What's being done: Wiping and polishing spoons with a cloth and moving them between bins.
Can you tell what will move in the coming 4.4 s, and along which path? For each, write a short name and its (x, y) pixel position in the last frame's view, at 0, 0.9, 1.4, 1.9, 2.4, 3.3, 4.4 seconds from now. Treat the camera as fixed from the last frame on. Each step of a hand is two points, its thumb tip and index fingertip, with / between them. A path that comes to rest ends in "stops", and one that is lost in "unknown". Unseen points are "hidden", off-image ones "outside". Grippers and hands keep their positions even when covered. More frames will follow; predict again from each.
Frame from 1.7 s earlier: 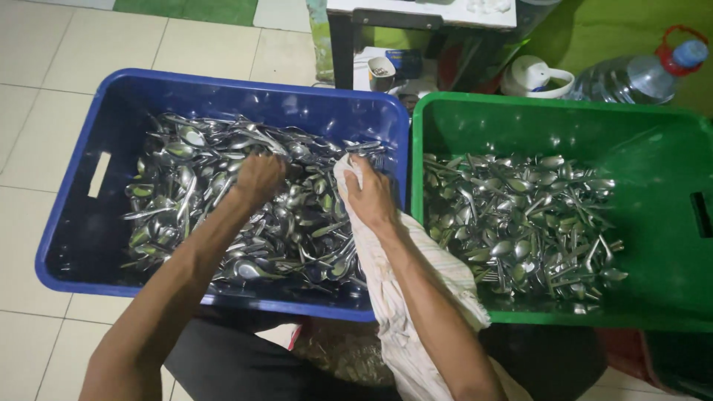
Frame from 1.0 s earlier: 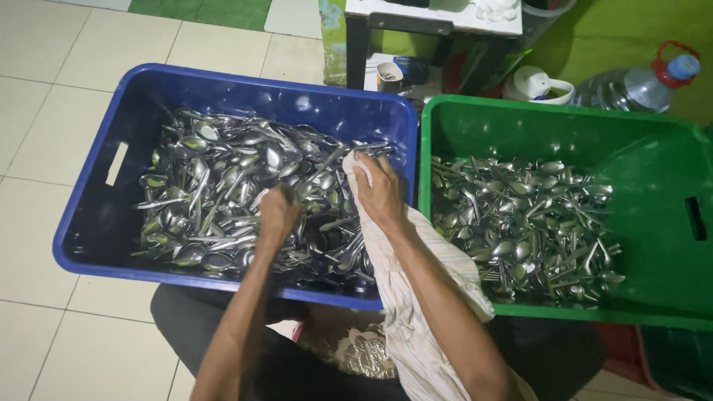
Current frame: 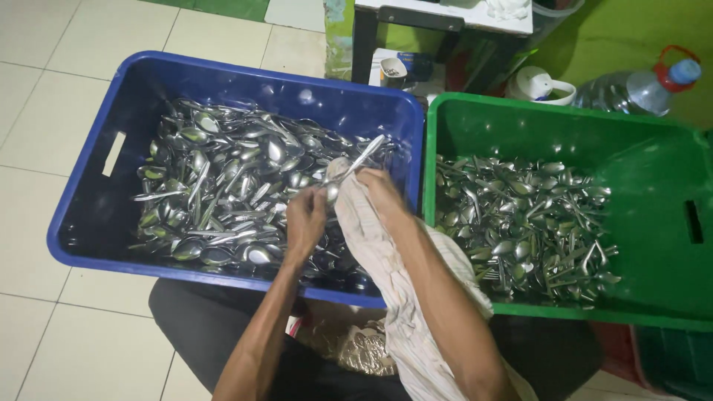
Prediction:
white striped cloth: (403, 281) (409, 286) (416, 275) (410, 269) (409, 277) (414, 281) (418, 288)
metal spoon: (352, 169) (321, 181) (377, 127) (372, 129) (364, 142) (317, 163) (338, 178)
left hand: (322, 192)/(327, 202) (306, 166)/(310, 164) (393, 233)/(396, 242) (497, 321)/(513, 306) outside (315, 167)/(320, 165) (335, 183)/(347, 200)
right hand: (355, 178)/(346, 178) (326, 202)/(330, 187) (367, 147)/(373, 145) (364, 151)/(372, 147) (364, 165)/(371, 161) (338, 203)/(339, 195) (344, 174)/(345, 168)

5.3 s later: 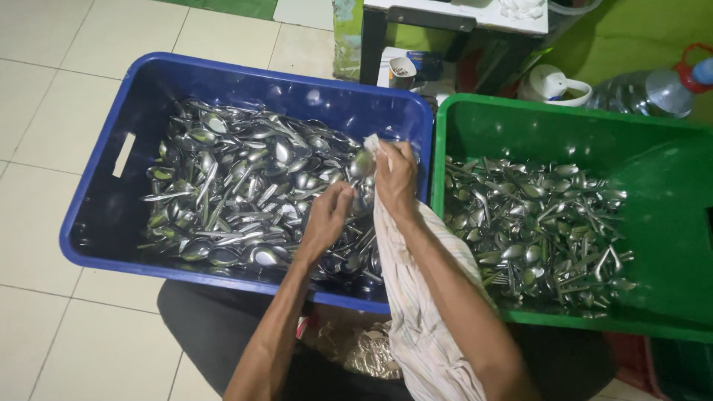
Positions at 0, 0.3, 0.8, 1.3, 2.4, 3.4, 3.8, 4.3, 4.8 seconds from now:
metal spoon: (356, 173) (345, 183) (365, 177) (356, 179) (342, 179) (314, 188) (304, 161) (353, 178) (332, 187)
left hand: (350, 191)/(359, 198) (350, 197)/(351, 194) (357, 199)/(357, 195) (355, 192)/(357, 197) (333, 152)/(350, 147) (287, 149)/(306, 150) (309, 163)/(322, 158) (345, 195)/(354, 206) (330, 187)/(333, 196)
right hand: (383, 154)/(377, 143) (346, 178)/(338, 170) (372, 165)/(376, 168) (364, 164)/(367, 162) (341, 186)/(348, 198) (333, 213)/(343, 222) (346, 184)/(344, 205) (366, 163)/(371, 156) (351, 197)/(358, 190)

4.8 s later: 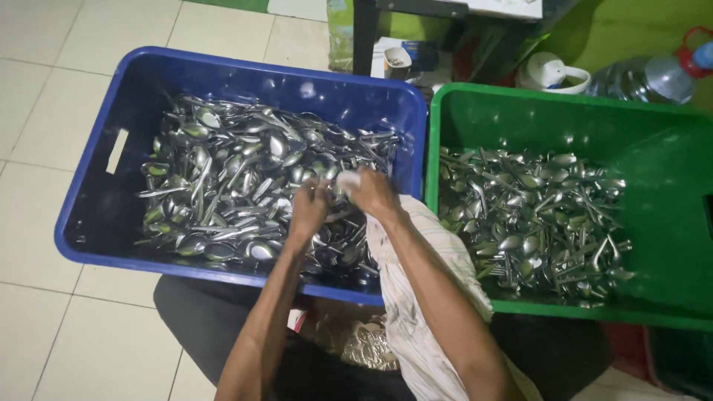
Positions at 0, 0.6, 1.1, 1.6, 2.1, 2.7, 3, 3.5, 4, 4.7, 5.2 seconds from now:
white striped cloth: (418, 287) (414, 280) (413, 277) (408, 276) (420, 276) (407, 275) stops
metal spoon: (328, 182) (272, 154) hidden hidden hidden hidden hidden hidden hidden hidden hidden
metal spoon: hidden hidden hidden hidden (319, 176) (305, 177) (327, 167) (312, 163) (353, 111) (346, 122) (303, 141)
left hand: (325, 181)/(328, 191) (284, 168)/(286, 158) (271, 174)/(268, 172) (282, 166)/(280, 164) (311, 168)/(313, 175) (281, 147)/(285, 156) (319, 147)/(320, 156) (295, 137)/(295, 147) (378, 212)/(373, 207) (341, 170)/(345, 175) (303, 157)/(319, 161)
right hand: (348, 192)/(354, 185) (351, 174)/(365, 171) (354, 176)/(364, 169) (353, 167)/(365, 161) (337, 184)/(331, 165) (356, 153)/(340, 166) (330, 179)/(328, 176) (333, 194)/(339, 203) (364, 156)/(363, 157) (362, 158)/(360, 159) (359, 176)/(355, 165)

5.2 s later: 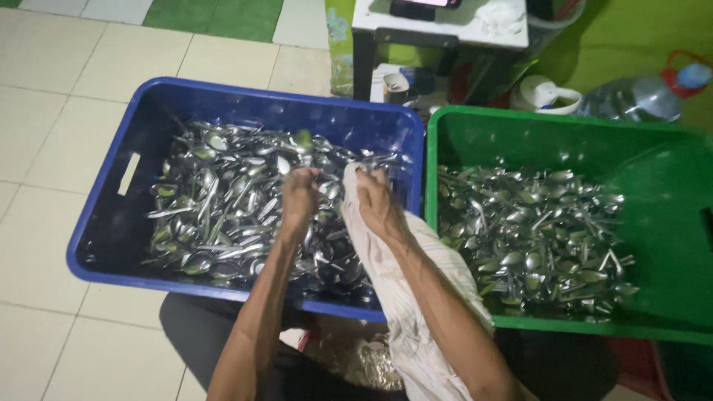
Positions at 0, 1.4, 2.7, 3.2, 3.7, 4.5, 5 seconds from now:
metal spoon: (304, 154) (342, 181) (353, 174) (359, 167) (316, 197) (330, 190) (317, 193)
left hand: (304, 170)/(319, 173) (337, 197)/(343, 203) (342, 197)/(345, 197) (351, 196)/(351, 208) (295, 160)/(318, 165) (315, 162)/(337, 174) (292, 160)/(309, 169)
right hand: (359, 187)/(355, 177) (356, 164)/(354, 160) (386, 152)/(384, 148) (342, 185)/(343, 189) (337, 212)/(331, 212) (334, 212)/(331, 208) (334, 211)/(331, 220)

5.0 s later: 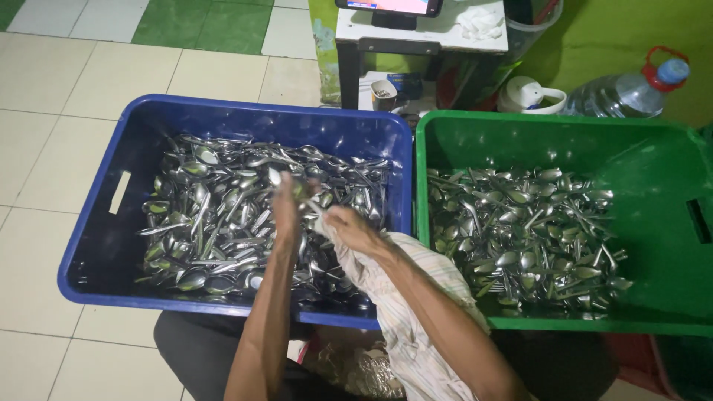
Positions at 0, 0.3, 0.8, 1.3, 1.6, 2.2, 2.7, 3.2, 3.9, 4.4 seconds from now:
metal spoon: (310, 203) (285, 181) (339, 190) (342, 191) (351, 184) (325, 176) (321, 199) (311, 203) (304, 209) (298, 187)
left hand: (283, 172)/(301, 179) (287, 186)/(302, 184) (328, 202)/(344, 213) (340, 204)/(341, 208) (342, 204)/(343, 202) (324, 199)/(327, 203) (311, 180)/(314, 174) (300, 199)/(296, 193) (287, 184)/(276, 193) (295, 193)/(305, 203)
right hand: (328, 219)/(325, 228) (339, 208)/(330, 207) (350, 173)/(347, 170) (354, 170)/(346, 164) (356, 179)/(357, 172) (345, 192)/(338, 184) (327, 209)/(330, 219) (319, 223)/(314, 212) (332, 227)/(332, 223) (332, 208)/(329, 195)

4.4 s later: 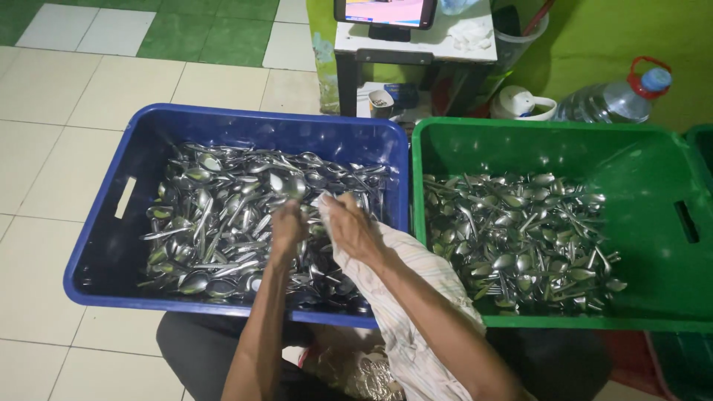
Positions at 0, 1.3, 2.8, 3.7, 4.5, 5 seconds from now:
metal spoon: (296, 194) (335, 208) hidden hidden hidden hidden
metal spoon: hidden hidden (233, 175) (306, 202) (336, 159) (317, 210)
left hand: (294, 200)/(303, 210) (343, 211)/(332, 197) (242, 163)/(241, 166) (297, 189)/(297, 196) (354, 220)/(347, 241) (294, 203)/(307, 201)
right hand: (330, 214)/(327, 201) (349, 204)/(343, 198) (352, 192)/(348, 191) (322, 223)/(326, 211) (352, 192)/(358, 186) (330, 222)/(334, 213)

